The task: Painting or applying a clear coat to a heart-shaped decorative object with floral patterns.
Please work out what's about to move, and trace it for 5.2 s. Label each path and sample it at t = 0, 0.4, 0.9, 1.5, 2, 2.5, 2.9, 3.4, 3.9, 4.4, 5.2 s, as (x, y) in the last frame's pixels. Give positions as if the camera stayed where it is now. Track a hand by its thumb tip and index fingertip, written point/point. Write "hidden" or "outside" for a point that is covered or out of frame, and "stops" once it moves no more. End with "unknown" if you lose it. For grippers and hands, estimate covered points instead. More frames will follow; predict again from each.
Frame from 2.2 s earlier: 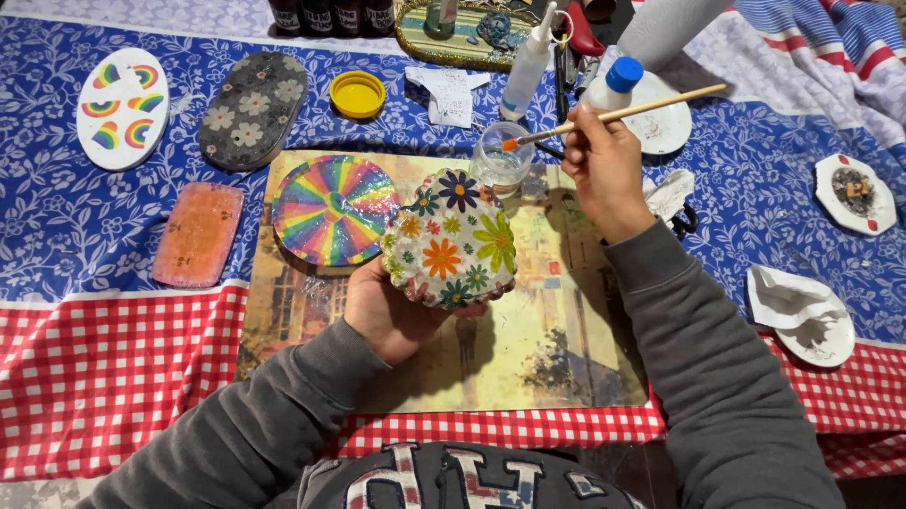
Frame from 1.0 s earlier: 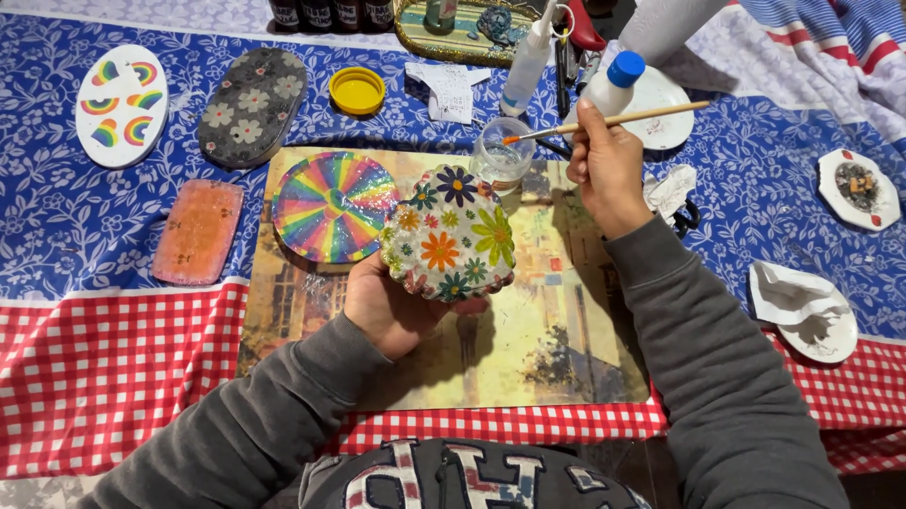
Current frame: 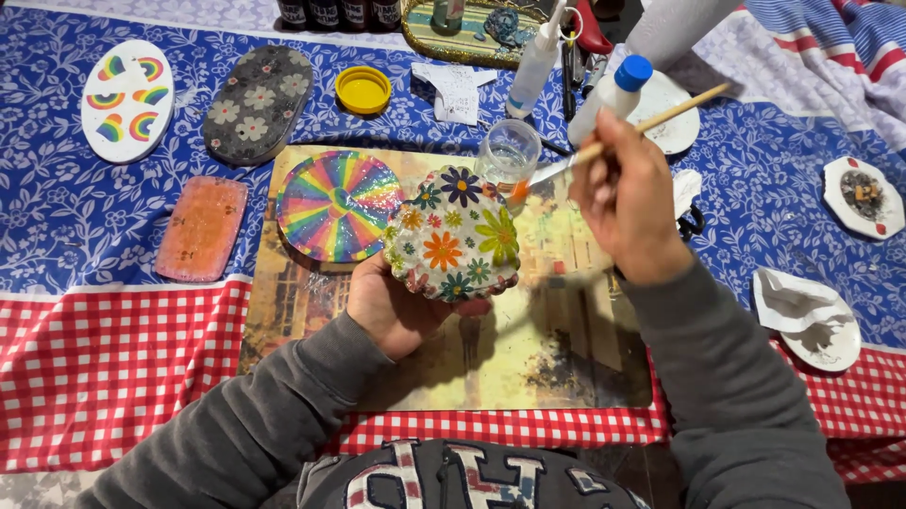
floral heart-shaped ornament: (453, 238) (448, 236) (448, 235) (444, 230) (435, 224) (428, 217) (429, 217) (422, 215) (426, 221) (432, 237) (465, 262)
wooden paintbrush with orange bristles: (613, 141) (651, 214) (652, 194) (647, 205) (649, 202) (671, 239) (595, 380) (598, 377) (641, 327) (683, 281) (646, 254)
left hand: (406, 237)/(458, 227) (400, 236)/(453, 224) (399, 235)/(453, 221) (391, 233)/(449, 222) (377, 224)/(433, 210) (375, 224)/(430, 211) (377, 227)/(423, 216) (368, 221)/(423, 207) (370, 226)/(432, 215) (367, 235)/(430, 223) (405, 245)/(453, 240)
right hand: (611, 116)/(603, 150) (579, 208)/(578, 231) (572, 195)/(574, 215) (574, 201)/(572, 214) (579, 199)/(580, 224) (620, 221)/(611, 230) (520, 350)/(531, 333) (547, 352)/(558, 334) (585, 281)/(590, 283) (654, 265)/(651, 244) (589, 261)/(571, 269)

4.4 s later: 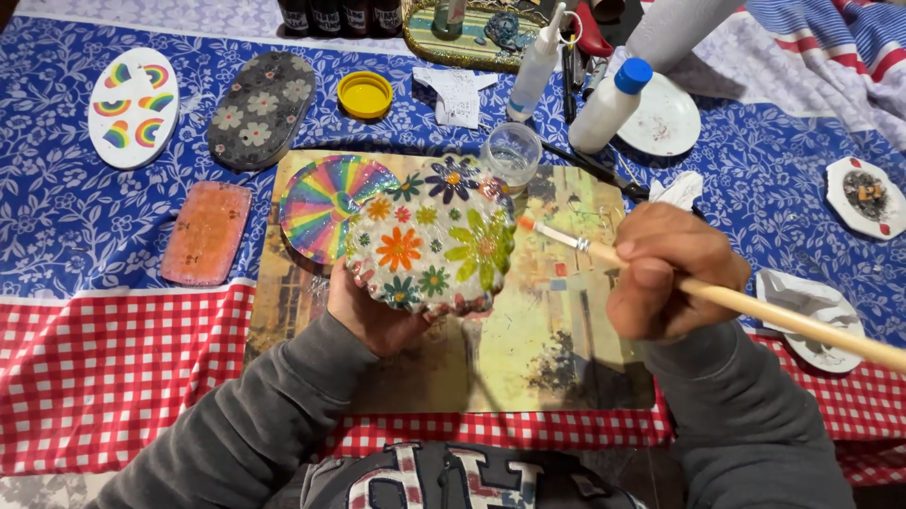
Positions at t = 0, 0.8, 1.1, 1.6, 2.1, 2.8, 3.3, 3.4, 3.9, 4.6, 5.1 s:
floral heart-shaped ornament: (430, 239) (463, 264) (464, 269) (460, 264) (462, 262) (464, 262) (462, 257) (463, 260) (462, 258) (462, 259) (452, 249)
wooden paintbrush with orange bristles: (679, 281) (643, 255) (655, 260) (660, 263) (643, 252) (651, 367) (671, 139) (681, 110) (659, 108) (676, 97) (688, 201)
left hand: (365, 237)/(428, 225) (403, 247)/(451, 242) (405, 249)/(443, 253) (403, 244)/(450, 237) (412, 246)/(444, 245) (411, 246)/(439, 252) (402, 253)/(414, 269) (410, 245)/(456, 243) (409, 243)/(455, 239) (408, 243)/(454, 240) (393, 236)/(447, 225)
right hand: (651, 266)/(648, 245) (586, 262)/(569, 270) (608, 252)/(594, 256) (628, 261)/(608, 262) (583, 247)/(578, 260) (582, 358)/(587, 322) (622, 124)/(629, 129) (612, 109)/(611, 117) (594, 114)/(594, 126) (613, 109)/(614, 123) (677, 199)/(664, 189)

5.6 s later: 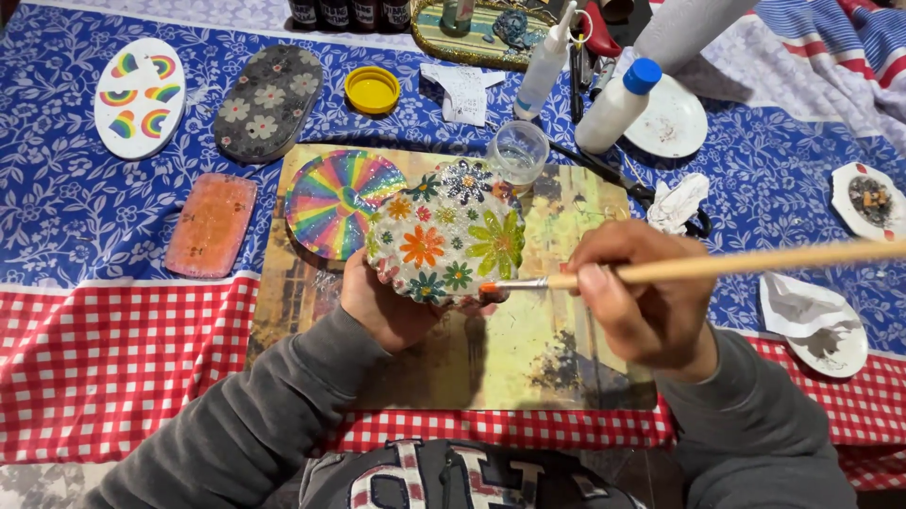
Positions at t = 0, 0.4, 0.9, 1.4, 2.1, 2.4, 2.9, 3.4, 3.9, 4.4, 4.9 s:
floral heart-shaped ornament: (446, 236) (448, 238) (447, 237) (460, 252) (467, 264) (468, 264) (470, 266) (471, 267) (472, 268) (469, 266) (462, 257)
wooden paintbrush with orange bristles: (665, 269) (674, 232) (656, 212) (650, 226) (646, 217) (653, 215) (664, 247) (664, 246) (658, 218) (618, 194) (671, 153)
left hand: (391, 230)/(442, 215) (393, 230)/(441, 216) (394, 230)/(444, 217) (404, 241)/(451, 231) (415, 244)/(446, 252) (416, 247)/(458, 241) (418, 249)/(461, 240) (411, 257)/(444, 264) (417, 249)/(460, 244) (418, 249)/(458, 243) (408, 243)/(455, 237)
right hand: (599, 280)/(586, 274) (594, 236)/(583, 246) (580, 221)/(570, 235) (589, 222)/(571, 236) (593, 216)/(581, 229) (590, 214)/(575, 228) (617, 241)/(603, 240) (616, 239)/(602, 238) (598, 223)/(584, 230) (583, 194)/(566, 206) (675, 127)/(655, 164)

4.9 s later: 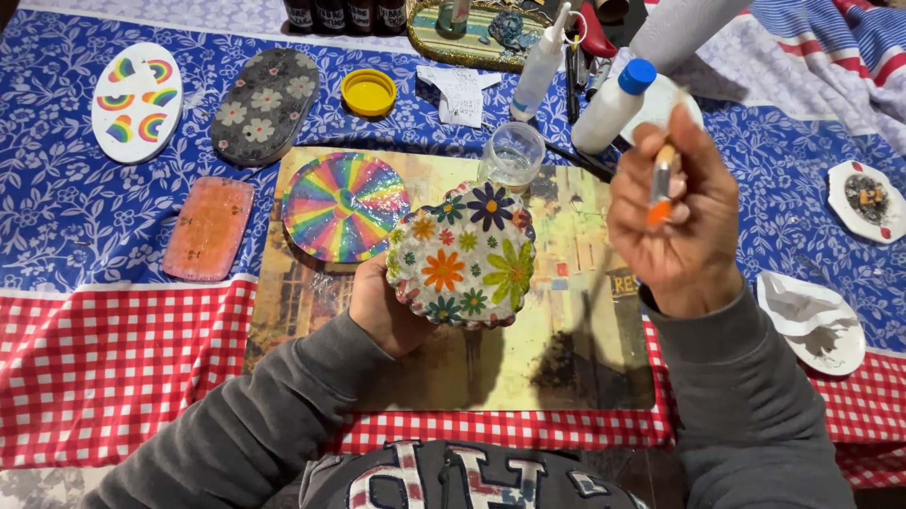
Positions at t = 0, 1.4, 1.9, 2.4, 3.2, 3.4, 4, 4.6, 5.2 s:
wooden paintbrush with orange bristles: (668, 153) (641, 126) (660, 128) (654, 134) (578, 126) (613, 116) (618, 117) (604, 131) (651, 213)
left hand: (406, 244)/(453, 237) (409, 246)/(451, 239) (411, 246)/(453, 238) (410, 244)/(453, 238) (413, 246)/(456, 239) (405, 253)/(434, 253) (407, 243)/(447, 240) (399, 243)/(449, 232) (405, 243)/(454, 236)
right hand: (672, 127)/(653, 164) (583, 122)/(597, 135) (593, 134)/(595, 137) (594, 137)/(598, 144) (530, 139)/(538, 139) (560, 121)/(560, 124) (593, 113)/(590, 124) (596, 121)/(591, 126) (565, 226)/(560, 241)

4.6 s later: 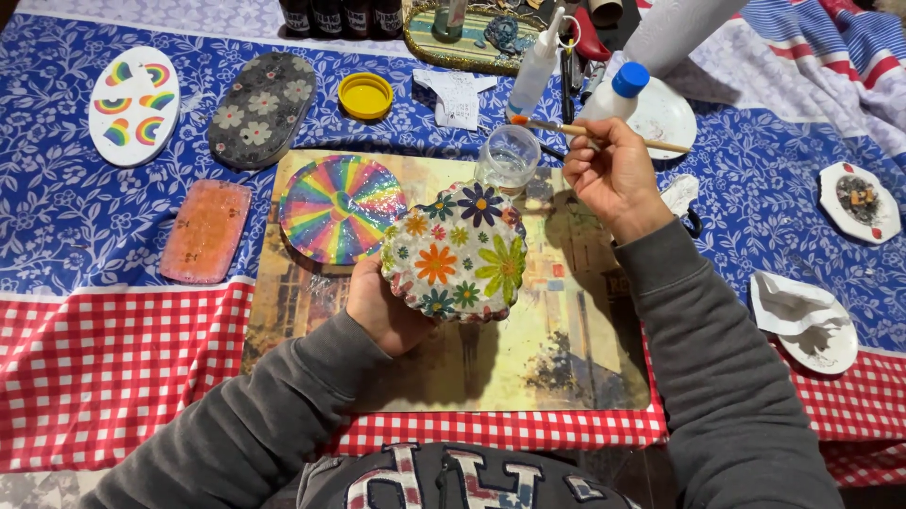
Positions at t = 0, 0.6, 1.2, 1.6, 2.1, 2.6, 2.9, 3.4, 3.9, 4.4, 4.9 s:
floral heart-shaped ornament: (454, 253) (457, 262) (457, 260) (455, 260) (456, 260) (450, 253) (448, 252) (451, 253) (433, 235) (432, 240) (437, 261)
wooden paintbrush with orange bristles: (599, 133) (645, 213) (653, 215) (635, 242) (643, 222) (629, 234) (643, 227) (636, 219) (663, 224) (674, 260) (703, 201)
left hand: (397, 244)/(447, 234) (403, 244)/(451, 237) (402, 243)/(451, 235) (399, 244)/(449, 237) (398, 246)/(447, 235) (394, 239)/(435, 238) (394, 237)/(443, 228) (394, 236)/(445, 227) (387, 217)/(453, 211) (374, 229)/(438, 226) (368, 239)/(431, 238)
right hand: (592, 123)/(586, 128) (561, 226)/(556, 241) (578, 207)/(575, 222) (541, 244)/(545, 253) (567, 218)/(557, 225) (566, 233)/(557, 243) (585, 216)/(574, 234) (560, 218)/(556, 222) (612, 205)/(599, 235) (674, 254)/(638, 248) (684, 204)/(660, 189)

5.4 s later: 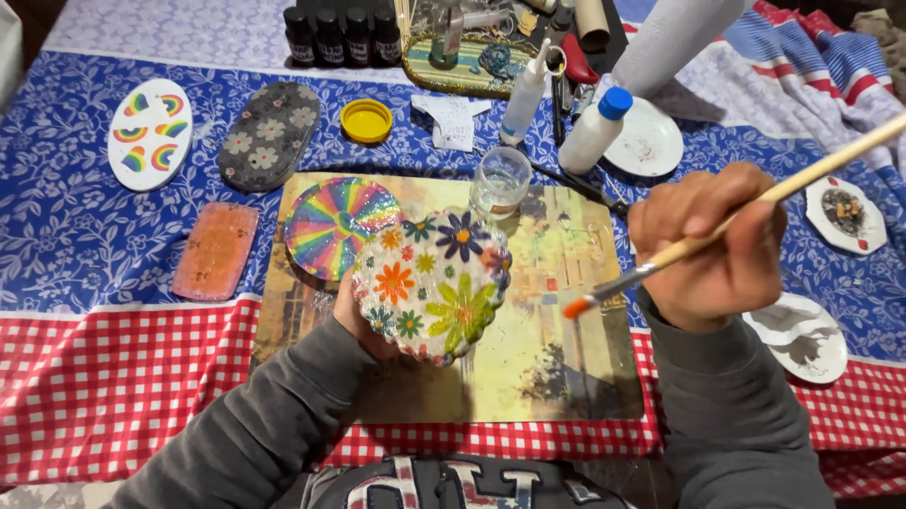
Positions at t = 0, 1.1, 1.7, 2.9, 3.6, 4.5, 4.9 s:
floral heart-shaped ornament: (432, 287) (459, 244) (451, 237) (455, 240) (509, 273) (482, 255) (459, 262)
wooden paintbrush with orange bristles: (715, 230) (717, 240) (642, 337) (613, 298) (400, 274) (411, 164) (747, 234)
left hand: (365, 255)/(425, 252) (442, 270)/(469, 250) (452, 262)/(415, 217) (456, 272)/(427, 222) (490, 277)/(501, 257) (473, 281)/(463, 228) (421, 255)/(466, 245)
right hand: (766, 225)/(698, 235) (727, 230)/(685, 252) (572, 304)/(582, 285) (530, 261)/(526, 232) (403, 272)/(412, 258) (386, 161)/(393, 156) (669, 216)/(699, 222)

